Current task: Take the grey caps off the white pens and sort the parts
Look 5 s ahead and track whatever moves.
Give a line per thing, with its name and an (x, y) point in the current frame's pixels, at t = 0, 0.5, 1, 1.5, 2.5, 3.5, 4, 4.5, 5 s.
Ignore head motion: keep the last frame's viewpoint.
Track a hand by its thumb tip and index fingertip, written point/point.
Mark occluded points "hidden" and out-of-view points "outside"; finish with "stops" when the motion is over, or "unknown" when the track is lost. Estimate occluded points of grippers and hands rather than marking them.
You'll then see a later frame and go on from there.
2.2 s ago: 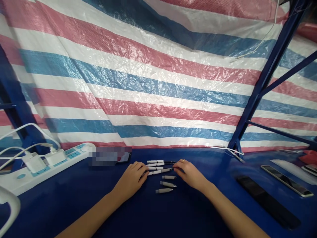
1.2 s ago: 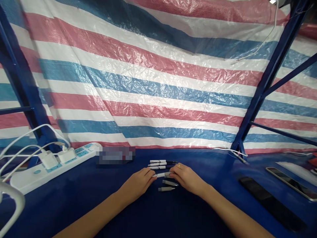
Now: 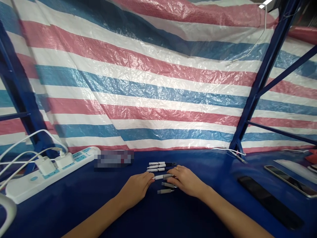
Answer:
white pen: (158, 177) (158, 177) (158, 177) (157, 177) (157, 171) (156, 166) (157, 171) (160, 174) (159, 168)
grey pen cap: (168, 175) (167, 175) (166, 175) (167, 174) (173, 164) (171, 175) stops
left hand: (153, 180)/(154, 181) (153, 179)/(154, 180) (152, 178)/(154, 180) (152, 179)/(153, 180) (150, 177)/(153, 174) (147, 174)/(150, 172) (149, 175)/(153, 171) (151, 176)/(156, 171) (151, 175)/(153, 161)
right hand: (169, 179)/(170, 179) (171, 177)/(171, 176) (171, 177)/(170, 175) (171, 177)/(169, 171) (177, 164)/(177, 162) (175, 175)/(175, 175) (175, 170)/(173, 166) (172, 176)/(169, 176) (175, 169)/(172, 171)

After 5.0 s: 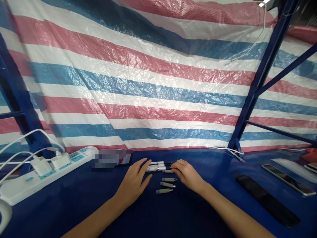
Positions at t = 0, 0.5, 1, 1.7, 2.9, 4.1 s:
white pen: (158, 168) (167, 155) (167, 160) (163, 161) stops
grey pen cap: (168, 171) (168, 171) (168, 171) (168, 171) (167, 176) (161, 178)
left hand: (149, 174)/(151, 161) (150, 181)/(158, 176) (150, 183)/(158, 181) (152, 185)/(158, 184) (157, 192)/(157, 191) (156, 192)/(158, 183)
right hand: (173, 169)/(170, 170) (179, 160)/(180, 161) (178, 162)/(179, 162) (180, 160)/(177, 157) (175, 173)/(171, 176) (169, 191)/(163, 177)

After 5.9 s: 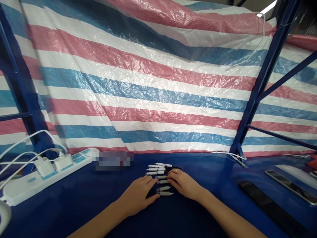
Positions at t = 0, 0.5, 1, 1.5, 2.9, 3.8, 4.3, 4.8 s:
right hand: (169, 180)/(167, 181) (170, 183)/(167, 184) (168, 198)/(167, 186) (170, 195)/(167, 186) (167, 196)/(165, 186) (169, 198)/(169, 184) (169, 195)/(167, 186) (169, 189)/(166, 182)

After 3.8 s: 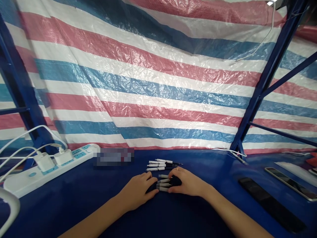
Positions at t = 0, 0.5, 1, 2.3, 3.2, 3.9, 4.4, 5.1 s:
left hand: (156, 191)/(158, 183) (156, 191)/(157, 180) (156, 191)/(158, 178) (156, 191)/(159, 178) (151, 174)/(151, 169) (152, 179)/(152, 169) (151, 176)/(149, 167) (151, 178)/(152, 166)
right hand: (169, 194)/(169, 181) (170, 191)/(168, 183) (169, 185)/(167, 178) (174, 178)/(170, 173) (179, 173)/(176, 172) (178, 169)/(176, 170) (173, 173)/(172, 164) (173, 173)/(171, 165)

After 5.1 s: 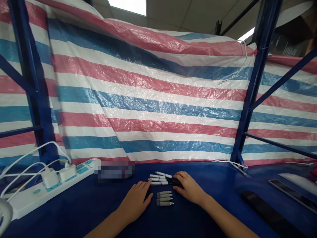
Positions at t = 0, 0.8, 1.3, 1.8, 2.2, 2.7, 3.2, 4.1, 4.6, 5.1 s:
grey pen cap: (164, 192) (164, 192) (164, 192) (163, 191) (163, 191) (163, 191) (163, 191) (163, 189) (163, 186) (164, 186)
grey pen cap: (164, 196) (164, 196) (164, 196) (164, 195) (164, 196) (164, 196) (164, 196) (163, 193) (164, 189) (164, 189)
grey pen cap: (164, 199) (164, 199) (164, 199) (164, 199) (164, 199) (164, 199) (164, 200) (163, 197) (163, 192) (164, 193)
grey pen cap: (165, 204) (165, 204) (165, 204) (165, 204) (165, 204) (165, 204) (165, 204) (164, 201) (164, 196) (164, 197)
left hand: (152, 194)/(153, 181) (156, 198)/(156, 201) (158, 211)/(156, 200) (158, 208)/(157, 198) (158, 207)/(157, 199) (157, 206)/(156, 200) (157, 206)/(156, 201) (156, 204)/(156, 202) (154, 200)/(155, 199) (154, 200)/(155, 200)
right hand: (175, 187)/(173, 178) (173, 193)/(176, 196) (172, 211)/(170, 192) (176, 193)/(174, 196) (175, 195)/(173, 198) (175, 198)/(173, 198) (174, 212)/(172, 196) (173, 203)/(174, 197) (173, 199)/(170, 189) (174, 201)/(173, 190)

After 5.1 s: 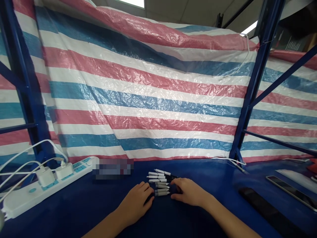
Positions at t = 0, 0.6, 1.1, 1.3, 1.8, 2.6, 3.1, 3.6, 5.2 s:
grey pen cap: (162, 194) (162, 194) (162, 194) (163, 195) (163, 195) (161, 200) (161, 200) (161, 198) (164, 192)
left hand: (152, 197)/(154, 197) (152, 196)/(154, 197) (153, 197)/(155, 198) (153, 198)/(154, 197) (155, 201)/(153, 201) (159, 203)/(153, 209) (157, 201)/(153, 209) (156, 199)/(156, 203) (157, 199)/(156, 201)
right hand: (173, 198)/(171, 187) (174, 197)/(178, 196) (171, 196)/(172, 195) (171, 195)/(172, 195) (170, 198)/(171, 199) (164, 204)/(171, 208) (165, 200)/(167, 203) (165, 196)/(166, 206) unknown

